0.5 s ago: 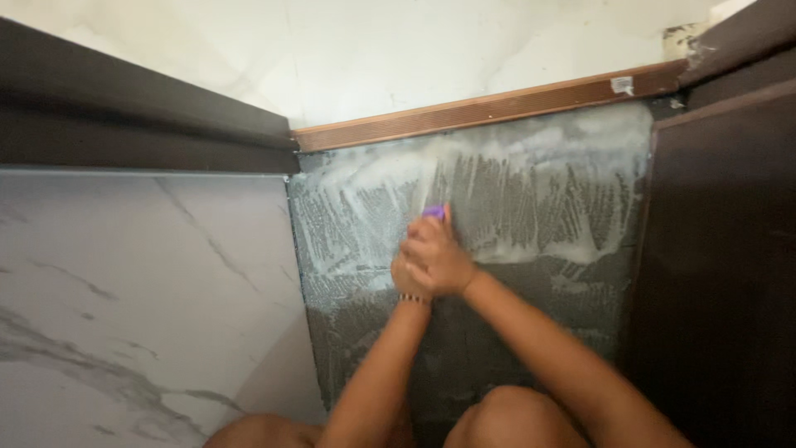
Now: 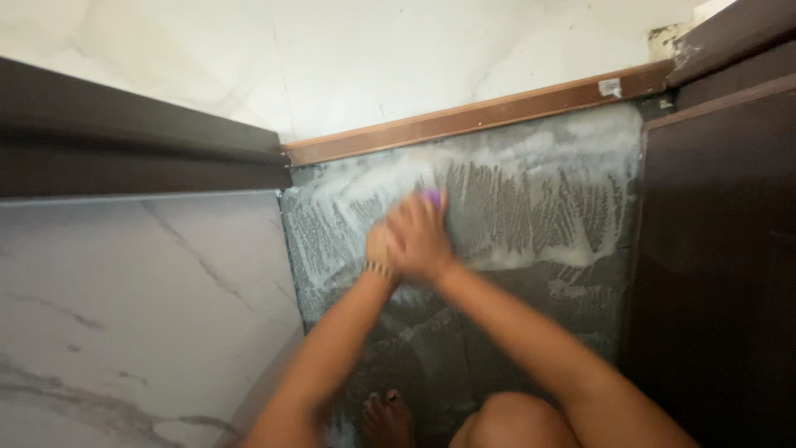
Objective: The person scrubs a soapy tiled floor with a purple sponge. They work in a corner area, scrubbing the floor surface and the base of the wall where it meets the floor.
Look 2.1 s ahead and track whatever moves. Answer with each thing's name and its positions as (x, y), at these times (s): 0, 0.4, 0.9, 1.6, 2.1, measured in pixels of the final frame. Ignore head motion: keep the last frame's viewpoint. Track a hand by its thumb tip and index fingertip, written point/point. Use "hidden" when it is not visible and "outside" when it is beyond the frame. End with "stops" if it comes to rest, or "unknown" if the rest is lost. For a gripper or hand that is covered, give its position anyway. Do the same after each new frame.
purple sponge: (430, 199) (417, 165) (415, 218) (379, 247) (376, 213)
left hand: (413, 243)/(415, 227) (405, 207)/(401, 198) (406, 229)/(403, 203) (395, 276)/(385, 252) (371, 231)/(365, 207)
right hand: (382, 240)/(387, 222) (367, 206)/(370, 181) (358, 251)/(371, 224) (376, 296)/(365, 249) outside

